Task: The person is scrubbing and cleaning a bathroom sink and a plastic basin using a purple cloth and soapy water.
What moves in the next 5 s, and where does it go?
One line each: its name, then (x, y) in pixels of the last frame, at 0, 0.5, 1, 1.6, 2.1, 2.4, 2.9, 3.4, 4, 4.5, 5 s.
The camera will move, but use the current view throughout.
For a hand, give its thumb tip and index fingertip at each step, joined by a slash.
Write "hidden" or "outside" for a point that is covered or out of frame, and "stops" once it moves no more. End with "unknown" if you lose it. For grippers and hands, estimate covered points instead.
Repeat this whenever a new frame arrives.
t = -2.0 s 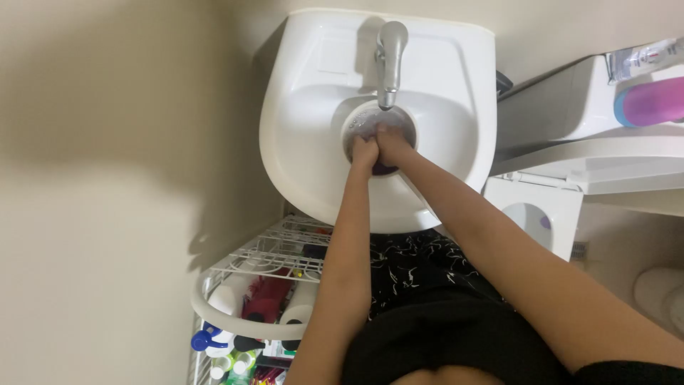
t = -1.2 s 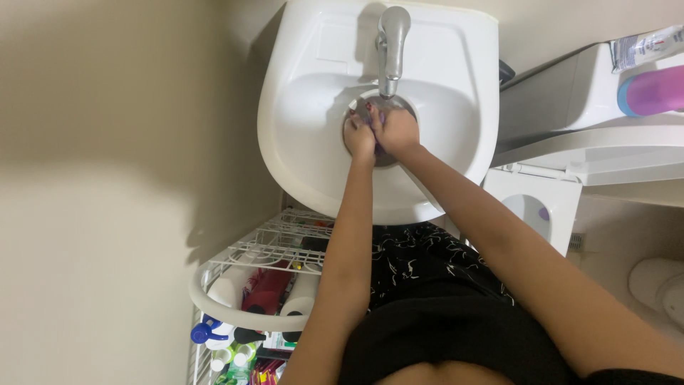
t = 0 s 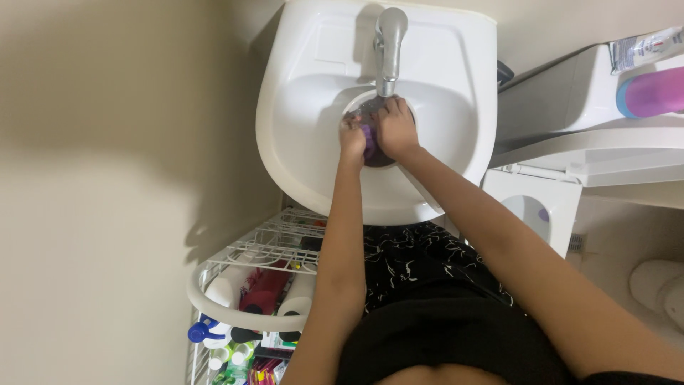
purple cloth: (368, 137) (374, 130) (368, 120) (378, 107) (367, 135) (364, 143) (371, 131) (369, 140) (374, 127) (368, 132) (362, 136)
left hand: (355, 119)/(359, 115) (352, 120)/(364, 119) (361, 122)/(366, 121) (367, 132)/(363, 121) (352, 124)/(364, 119) (357, 123)/(363, 118) (362, 113)/(369, 113) (362, 120)/(377, 119) (354, 106)/(355, 111) (362, 118)/(364, 122) (351, 119)/(364, 112)
right hand: (378, 117)/(379, 114) (365, 137)/(380, 134) (368, 121)/(376, 121) (380, 128)/(377, 111) (358, 141)/(367, 131) (346, 144)/(358, 138) (373, 136)/(371, 121) (354, 140)/(370, 135) (399, 116)/(392, 97) (375, 144)/(380, 129) (338, 145)/(360, 139)

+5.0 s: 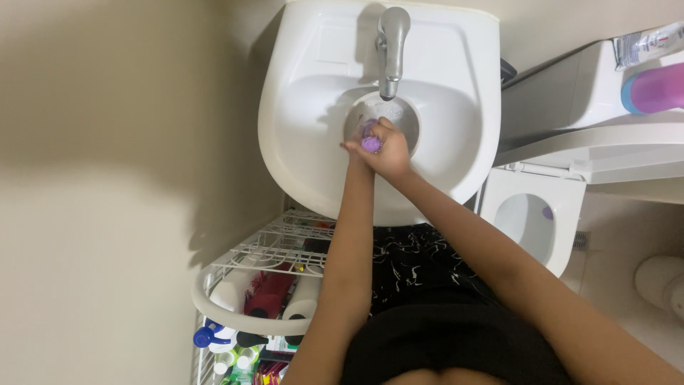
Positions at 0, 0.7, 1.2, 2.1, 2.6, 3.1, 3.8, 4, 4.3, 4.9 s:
purple cloth: (371, 140) (365, 142) (361, 143) (375, 133) (375, 121) (377, 123) (379, 126) (373, 128) (371, 124) (367, 128)
left hand: (357, 122)/(371, 114) (374, 124)/(365, 129) (354, 118)/(362, 109) (358, 116)/(375, 118) (367, 105)/(375, 104) (365, 118)/(371, 118) (367, 109)/(383, 108) (359, 110)/(372, 108) (368, 118)/(373, 113) (360, 116)/(371, 114)
right hand: (348, 150)/(370, 144) (387, 145)/(386, 131) (342, 142)/(354, 140) (367, 131)/(381, 118) (384, 114)/(389, 97) (384, 136)/(386, 126) (374, 112)/(385, 114) (378, 103)/(385, 107) (384, 130)/(385, 117) (347, 141)/(363, 141)

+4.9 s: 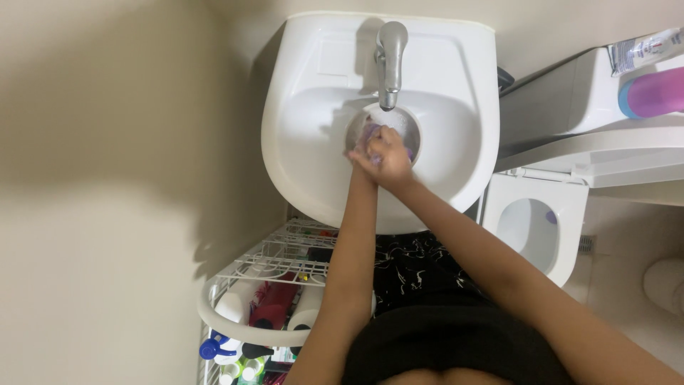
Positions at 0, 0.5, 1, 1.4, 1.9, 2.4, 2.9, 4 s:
purple cloth: (373, 141) (371, 137) (367, 141) (364, 143) (375, 129) (384, 155) (388, 151) (394, 148)
left hand: (365, 128)/(376, 125) (357, 123)/(358, 121) (357, 130)/(373, 128) (356, 128)/(368, 124) (380, 142)/(371, 132) (382, 147)/(366, 133) (392, 165)/(390, 131) (363, 127)/(388, 117)
right hand: (353, 157)/(370, 156) (384, 137)/(387, 126) (361, 148)/(367, 135) (355, 150)/(364, 137) (394, 148)/(391, 134) (387, 155)/(388, 147) (382, 160)/(387, 149) (377, 149)/(386, 140)

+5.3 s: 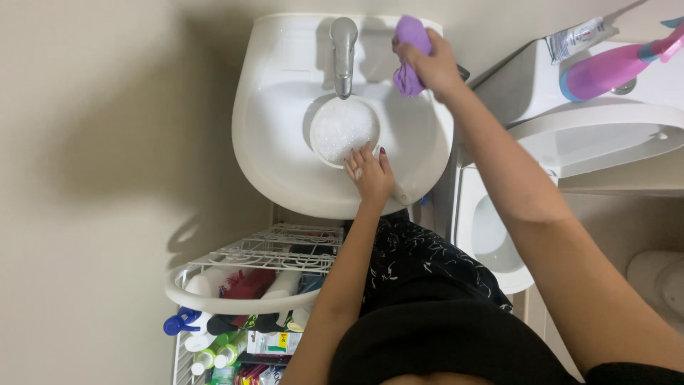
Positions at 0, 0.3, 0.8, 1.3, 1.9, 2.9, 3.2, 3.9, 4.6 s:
purple cloth: (410, 53) (405, 47) (381, 59) (387, 49) (433, 151) (447, 153) (453, 148) (419, 124) (349, 150)
left hand: (382, 154)/(365, 143) (383, 153)/(358, 142) (393, 165)/(368, 152) (396, 166)/(368, 152) (394, 151)/(372, 140) (441, 143)/(438, 121) (437, 143)/(439, 112) (335, 138)/(330, 137) (352, 177)/(346, 161)
right hand: (402, 47)/(403, 40) (397, 36)/(416, 44) (385, 80)/(375, 49) (387, 66)/(388, 36) (432, 129)/(443, 126) (448, 143)/(469, 122) (481, 145)/(476, 134) (457, 74)/(459, 63) (356, 172)/(350, 173)

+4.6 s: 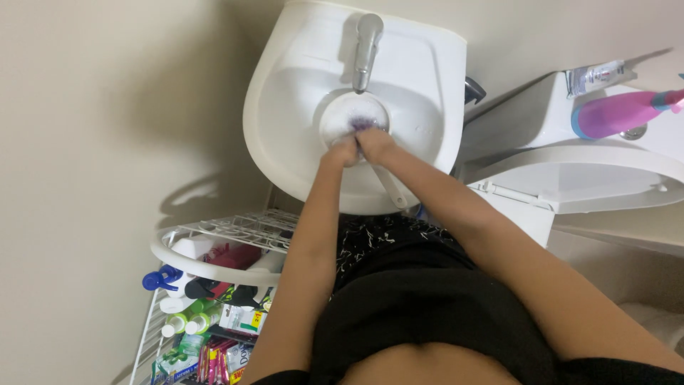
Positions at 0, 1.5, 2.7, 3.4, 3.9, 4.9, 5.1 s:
purple cloth: (363, 125) (390, 108) (387, 103) (464, 158) (431, 163) (436, 128) (452, 67)
left hand: (361, 153)/(358, 137) (384, 143)/(365, 116) (370, 83)/(376, 84) (449, 175)/(455, 158) (381, 164)/(370, 146) (381, 161)/(372, 147) (387, 161)/(378, 147)
right hand: (366, 146)/(360, 146) (417, 68)/(407, 70) (410, 66)/(393, 78) (473, 144)/(472, 137) (421, 168)/(434, 148) (444, 135)/(448, 112) (461, 74)/(470, 48)

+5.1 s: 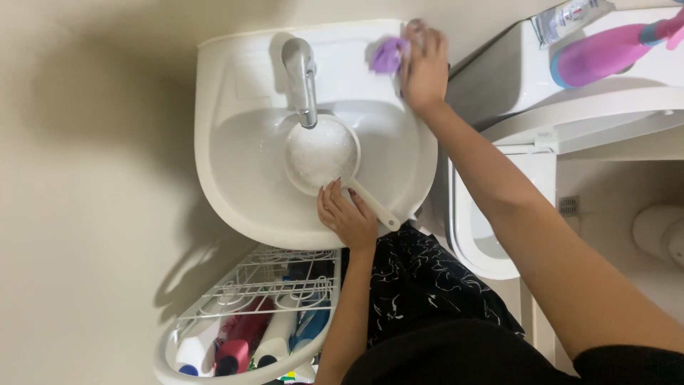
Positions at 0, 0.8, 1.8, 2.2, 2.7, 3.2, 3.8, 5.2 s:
purple cloth: (390, 56) (366, 32) (354, 87) (338, 59) (331, 53) (327, 59) (289, 85) (326, 90)
right hand: (403, 60)/(404, 27) (379, 54)/(370, 30) (373, 104)/(356, 85) (339, 86)/(334, 65) (335, 86)/(331, 67) (337, 85)/(334, 67) (278, 83)/(286, 76) (327, 104)/(325, 91)

